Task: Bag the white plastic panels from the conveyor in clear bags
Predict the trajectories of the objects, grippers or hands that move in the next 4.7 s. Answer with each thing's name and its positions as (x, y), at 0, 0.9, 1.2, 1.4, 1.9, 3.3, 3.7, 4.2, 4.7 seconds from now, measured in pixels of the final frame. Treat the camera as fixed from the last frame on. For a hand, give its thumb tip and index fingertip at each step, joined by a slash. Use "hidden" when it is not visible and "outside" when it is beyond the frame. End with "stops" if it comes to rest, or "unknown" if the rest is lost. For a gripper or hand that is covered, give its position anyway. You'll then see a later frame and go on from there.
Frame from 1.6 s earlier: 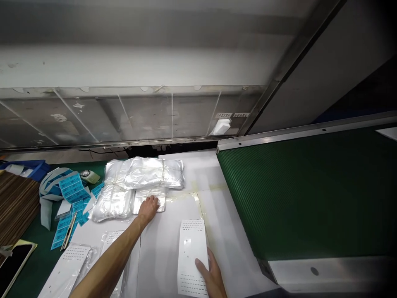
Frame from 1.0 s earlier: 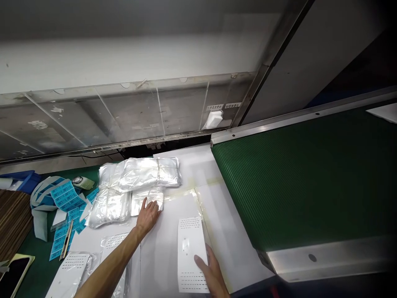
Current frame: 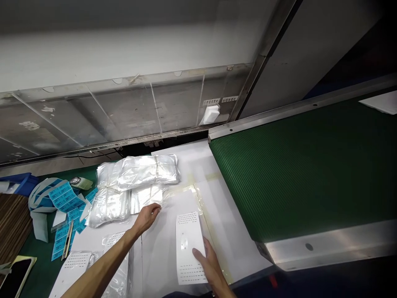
white perforated panel pair: (190, 248) (203, 239) (206, 240) (205, 238) (194, 237) (193, 240) (164, 277) (192, 261) hidden
clear plastic bag: (149, 200) (166, 209) (167, 208) (167, 210) (165, 214) (121, 254) (169, 222) (150, 218) (150, 213)
left hand: (159, 208)/(161, 209) (176, 223)/(176, 222) (175, 218)/(177, 220) (173, 217)/(174, 217) (158, 208)/(158, 209) (109, 236)/(114, 232) (152, 230)/(154, 226) (125, 226)/(126, 228) (146, 231)/(147, 221)
right hand: (197, 248)/(198, 235) (210, 240)/(210, 230) (212, 240)/(213, 230) (212, 239)/(212, 227) (200, 238)/(198, 226) (202, 237)/(194, 224) outside/(163, 277) (213, 274)/(201, 254) unknown

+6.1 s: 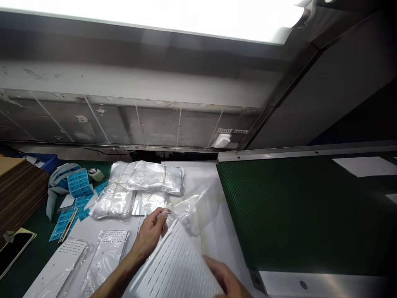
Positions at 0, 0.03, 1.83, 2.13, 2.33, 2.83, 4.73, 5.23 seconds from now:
white perforated panel pair: (176, 269) (173, 271) outside (131, 282) (129, 275) (112, 265) hidden hidden
clear plastic bag: (189, 211) (190, 209) outside (136, 289) (135, 286) (112, 273) hidden hidden
white perforated panel: (393, 198) (393, 198) hidden hidden hidden hidden (315, 178) (250, 211)
left hand: (169, 212)/(174, 212) (169, 211)/(174, 211) (116, 297)/(127, 278) (115, 285)/(123, 269) (102, 297)/(116, 273) (88, 292)/(99, 296) unknown

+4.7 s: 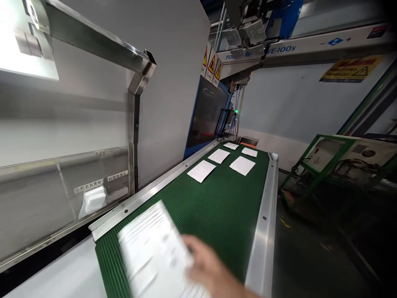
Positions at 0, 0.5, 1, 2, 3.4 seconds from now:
white perforated panel: (155, 255) outside hidden hidden hidden

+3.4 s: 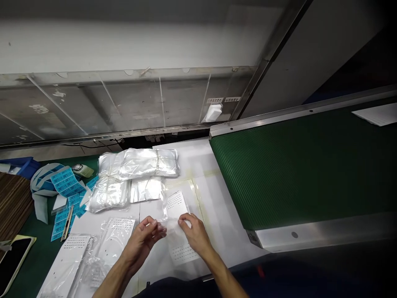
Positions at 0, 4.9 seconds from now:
right hand: (182, 220)/(178, 224) outside

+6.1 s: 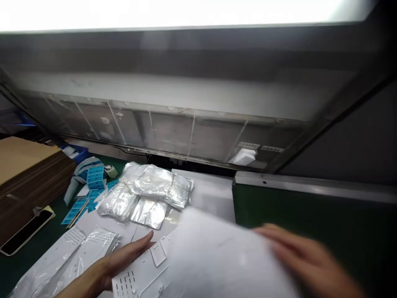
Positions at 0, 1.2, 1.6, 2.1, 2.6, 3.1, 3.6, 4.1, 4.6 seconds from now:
white perforated panel: (146, 272) (151, 291) (169, 273) (171, 276) (173, 277) (170, 287) (166, 251) (159, 241) outside
white perforated panel: (223, 258) (150, 288) (166, 274) (167, 276) (170, 277) (169, 285) (166, 249) (157, 239) outside
clear plastic bag: hidden (139, 213) (146, 212) (148, 212) (149, 213) (150, 212) (151, 215) (145, 255) (157, 261)
left hand: (152, 231)/(167, 251) (137, 252)/(144, 252) (156, 224)/(155, 221) (156, 223)/(154, 221) (157, 224)/(156, 222) (154, 209)/(153, 212) (151, 208)/(150, 210) (136, 253)/(138, 249) (154, 238)/(162, 239)
right hand: (238, 247)/(231, 237) (156, 291)/(176, 272) outside/(177, 275) outside/(182, 273) outside/(184, 273) (179, 286)/(192, 268) (165, 254)/(167, 246) (158, 251)/(155, 246) outside

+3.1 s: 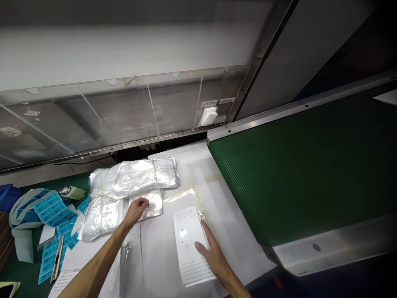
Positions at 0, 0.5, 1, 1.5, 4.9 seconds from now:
white perforated panel: (193, 247) (179, 225) (169, 223) (166, 289) hidden
white perforated panel: (192, 246) (178, 224) (167, 223) (171, 288) hidden
clear plastic bag: (146, 205) (150, 207) (164, 242) (177, 238) hidden
left hand: (150, 201)/(150, 203) (146, 201)/(146, 204) (153, 247)/(153, 243) (164, 224)/(171, 220) unknown
right hand: (200, 241)/(203, 222) (179, 229)/(177, 222) (173, 231)/(167, 229) outside/(199, 291) outside

